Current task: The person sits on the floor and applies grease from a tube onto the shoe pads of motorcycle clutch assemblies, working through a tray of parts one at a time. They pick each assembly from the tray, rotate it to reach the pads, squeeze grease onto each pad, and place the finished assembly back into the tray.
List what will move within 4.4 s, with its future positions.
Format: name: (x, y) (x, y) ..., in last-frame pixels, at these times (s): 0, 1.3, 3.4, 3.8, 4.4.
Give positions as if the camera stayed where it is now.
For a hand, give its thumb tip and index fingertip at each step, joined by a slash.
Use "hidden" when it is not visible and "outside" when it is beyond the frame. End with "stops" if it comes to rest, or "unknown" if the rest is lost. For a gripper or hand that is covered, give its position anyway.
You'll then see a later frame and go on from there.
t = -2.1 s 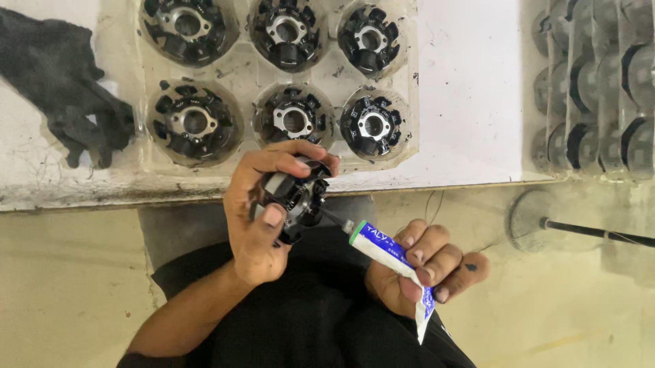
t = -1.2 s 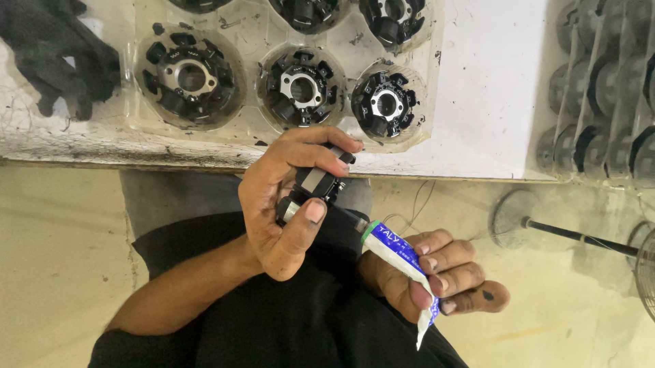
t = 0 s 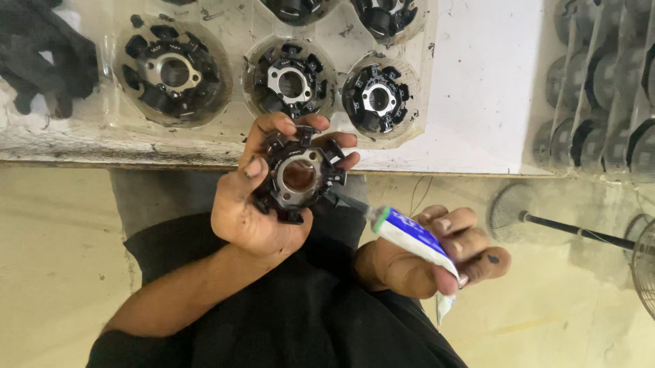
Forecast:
blue and white grease tube: (412, 238) (378, 248) (394, 184) (400, 177) (384, 219)
black round clutch assembly: hidden hidden hidden outside (267, 127)
left hand: (256, 166)/(292, 139) (245, 151)/(297, 126) unknown
right hand: (442, 289)/(460, 268) (394, 280)/(419, 286) (415, 189)/(440, 195) (416, 192)/(437, 209) (408, 258)/(435, 262)

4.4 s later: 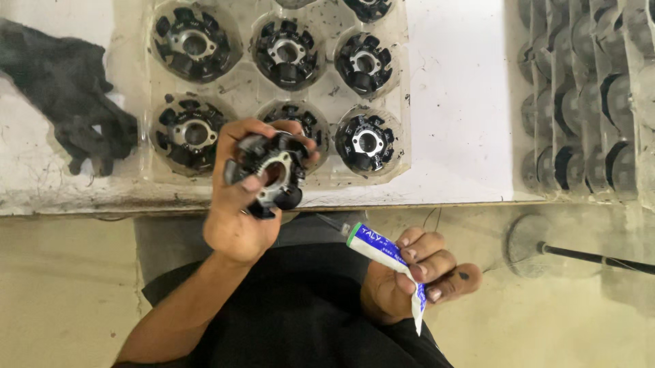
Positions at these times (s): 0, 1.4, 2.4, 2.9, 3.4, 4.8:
blue and white grease tube: (382, 250) (389, 273) (424, 255) (386, 290) (377, 281) (405, 237)
black round clutch assembly: (271, 174) (311, 210) (306, 207) (301, 214) (299, 214) hidden
left hand: (257, 182)/(269, 133) (315, 227)/(320, 186) (269, 206)/(307, 169) (266, 206)/(307, 178) (267, 206)/(305, 180) unknown
right hand: (408, 286)/(435, 289) (414, 309)/(455, 328) (447, 284)/(462, 290) (393, 319)/(431, 328) (391, 307)/(420, 317) (430, 259)/(448, 262)

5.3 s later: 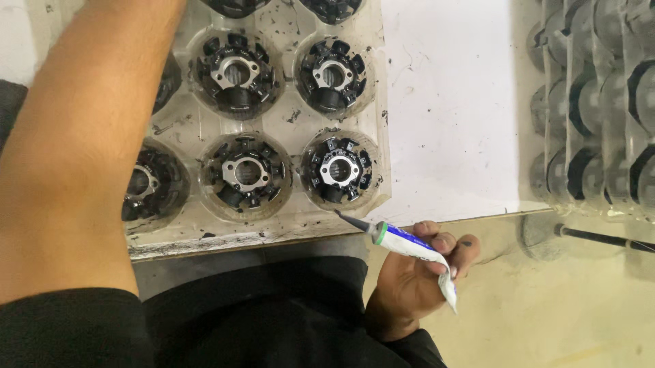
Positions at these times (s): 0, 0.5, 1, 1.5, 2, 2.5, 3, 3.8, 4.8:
blue and white grease tube: (409, 244) (411, 227) (361, 270) (365, 307) (368, 302) (380, 309) (388, 308) (398, 307) (346, 303)
black round clutch assembly: hidden (278, 14) (208, 212) (254, 265) (274, 259) (285, 263) (285, 266) (258, 259) (254, 252)
right hand: (443, 261)/(453, 255) (440, 250)/(447, 246) (385, 303)/(417, 298) (389, 355)/(422, 348) (390, 345)/(425, 348) (405, 357)/(438, 361) (419, 355)/(449, 358) (444, 316)/(436, 289) (351, 336)/(389, 335)

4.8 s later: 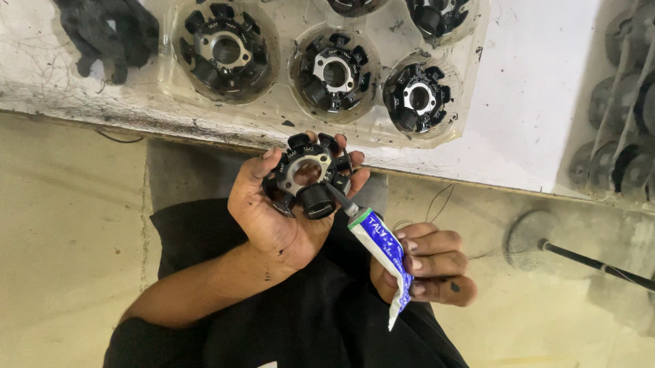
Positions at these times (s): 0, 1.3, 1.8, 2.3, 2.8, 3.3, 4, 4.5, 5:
blue and white grease tube: (382, 245) (436, 245) (435, 224) (423, 223) (441, 209) (420, 212) (386, 241) (392, 242) (397, 241)
black round clutch assembly: (307, 174) (300, 155) hidden hidden hidden hidden hidden hidden hidden
black round clutch assembly: hidden hidden hidden hidden outside (254, 68) (325, 156) (327, 152) (322, 147)
left hand: (268, 152)/(320, 137) (253, 116)/(307, 109) unknown
right hand: (384, 275)/(419, 282) (464, 272)/(481, 277) (455, 249)/(470, 254) (449, 246)/(461, 249) (481, 232)/(481, 219) (440, 242)/(462, 236) (385, 261)/(425, 276) (393, 261)/(431, 278) (407, 271)/(439, 281)

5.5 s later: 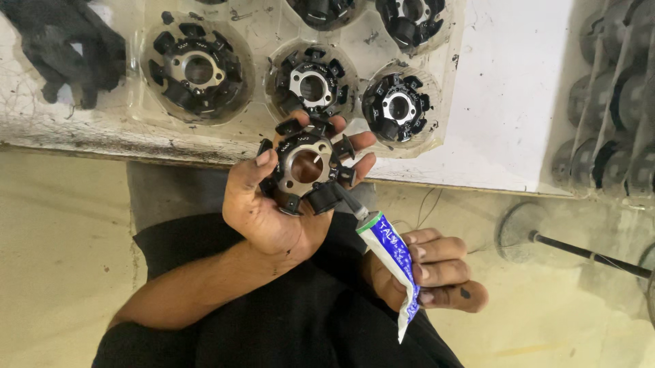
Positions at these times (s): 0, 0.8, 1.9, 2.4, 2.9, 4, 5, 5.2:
blue and white grease tube: (390, 248) (385, 248) (417, 204) (413, 199) (420, 203) (400, 237) (412, 233) (438, 231)
black round clutch assembly: hidden hidden hidden hidden outside (325, 176) (330, 170) (324, 166)
right hand: (427, 299)/(426, 288) (399, 278)/(426, 288) (444, 226)/(449, 238) (438, 226)/(444, 236) (446, 207)/(461, 204) (420, 276)/(446, 285) (442, 268)/(465, 282) (477, 265)/(486, 262)

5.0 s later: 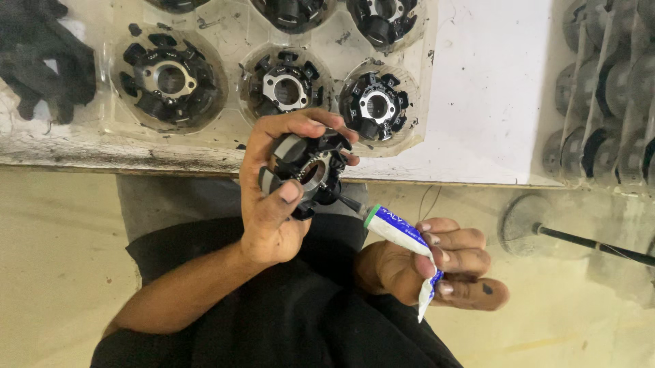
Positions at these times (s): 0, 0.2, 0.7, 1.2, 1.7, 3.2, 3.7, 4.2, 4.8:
blue and white grease tube: (400, 232) (426, 229) (410, 235) (383, 255) (392, 244) (440, 223) (422, 201) (369, 179) (424, 187)
black round clutch assembly: (307, 173) (302, 168) (291, 160) (284, 161) (284, 162) (309, 78) hidden hidden hidden
left hand: (294, 188)/(314, 134) (264, 171)/(302, 118) (246, 149)/(300, 110) (243, 149)/(294, 114) (246, 154)/(294, 115) (277, 23)/(329, 24) unknown
right hand: (430, 266)/(455, 279) (465, 262)/(476, 258) (425, 257)/(451, 264) (378, 265)/(399, 286) (406, 279)/(420, 272) (463, 250)/(481, 257) (449, 207)/(462, 222) (388, 180)/(410, 171) (400, 166)/(403, 177)

